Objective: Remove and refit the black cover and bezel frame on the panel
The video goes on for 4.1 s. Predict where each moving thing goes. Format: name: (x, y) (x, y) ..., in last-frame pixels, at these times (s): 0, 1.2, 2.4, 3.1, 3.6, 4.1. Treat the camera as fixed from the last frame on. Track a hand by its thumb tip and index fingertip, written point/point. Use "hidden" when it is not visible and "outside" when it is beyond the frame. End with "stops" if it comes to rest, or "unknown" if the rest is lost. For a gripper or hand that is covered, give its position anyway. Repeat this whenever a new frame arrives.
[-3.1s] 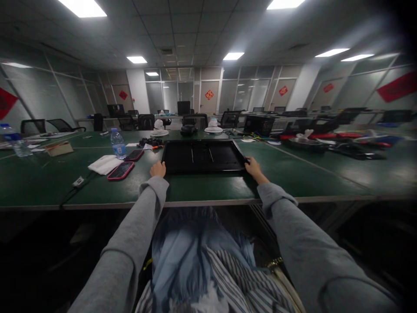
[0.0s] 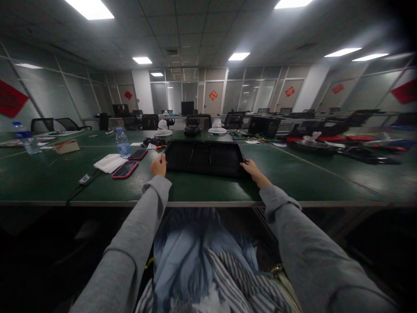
black rectangular bezel frame: (205, 158) hidden (205, 143) (201, 154) (203, 161) (203, 162)
black flat cover panel: (205, 158) hidden (307, 159) stops
left hand: (164, 155)/(167, 163) (166, 157)/(167, 166) (163, 158)/(152, 152) (161, 165)/(161, 161) stops

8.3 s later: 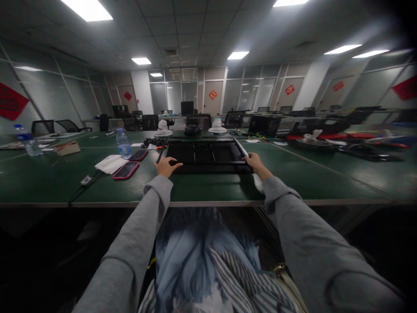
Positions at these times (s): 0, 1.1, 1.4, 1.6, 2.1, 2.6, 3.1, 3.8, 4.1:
left hand: (182, 164)/(176, 162) (179, 162)/(176, 163) (168, 163)/(164, 159) (167, 163)/(164, 161) (167, 164)/(166, 162) (166, 163)/(164, 162) (165, 162)/(163, 162) (178, 163)/(173, 155) (179, 165)/(173, 156)

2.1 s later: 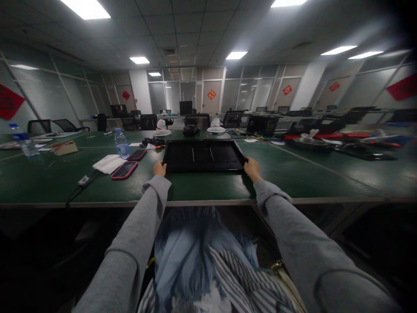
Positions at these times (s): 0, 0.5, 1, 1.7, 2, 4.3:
left hand: (165, 164)/(165, 163) (165, 163)/(163, 162) (164, 162)/(162, 162) (176, 163)/(171, 156) (178, 165)/(172, 156) (160, 156)/(157, 155)
right hand: (246, 163)/(246, 158) (247, 163)/(247, 158) (247, 162)/(248, 158) (236, 160)/(241, 155) (236, 161)/(240, 155) (241, 160)/(241, 155)

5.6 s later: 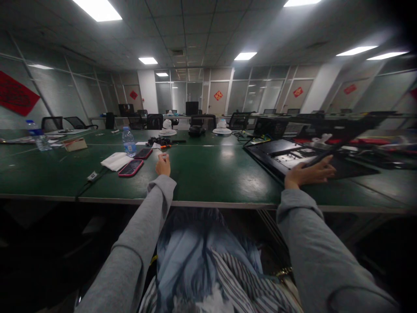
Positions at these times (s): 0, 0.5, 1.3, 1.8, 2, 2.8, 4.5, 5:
black rectangular bezel frame: hidden (239, 137) (211, 161) (214, 164) (214, 164) (212, 163) (215, 152) (207, 138)
black flat cover panel: (303, 160) (303, 160) (303, 160) (303, 160) (303, 160) (303, 160) (300, 162) (257, 161)
left hand: (167, 156)/(166, 155) (167, 156)/(164, 155) (170, 167)/(170, 164) (172, 166)/(172, 163) (172, 165)/(173, 162) (192, 169)/(186, 165) (186, 165)/(182, 164) (182, 158)/(179, 158)

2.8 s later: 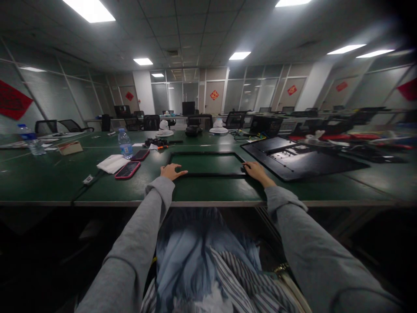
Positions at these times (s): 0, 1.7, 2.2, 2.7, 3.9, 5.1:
black rectangular bezel frame: (207, 163) (209, 153) (202, 139) (207, 149) (214, 159) (203, 159)
black flat cover panel: (298, 157) (292, 160) (251, 161) (216, 161) (214, 160) (203, 160)
left hand: (187, 170)/(182, 167) (181, 167)/(177, 166) (177, 159)/(174, 159) (181, 162)/(176, 161) (178, 165)/(173, 159) (170, 165)/(165, 160)
right hand: (246, 166)/(243, 164) (294, 175)/(319, 171) unknown

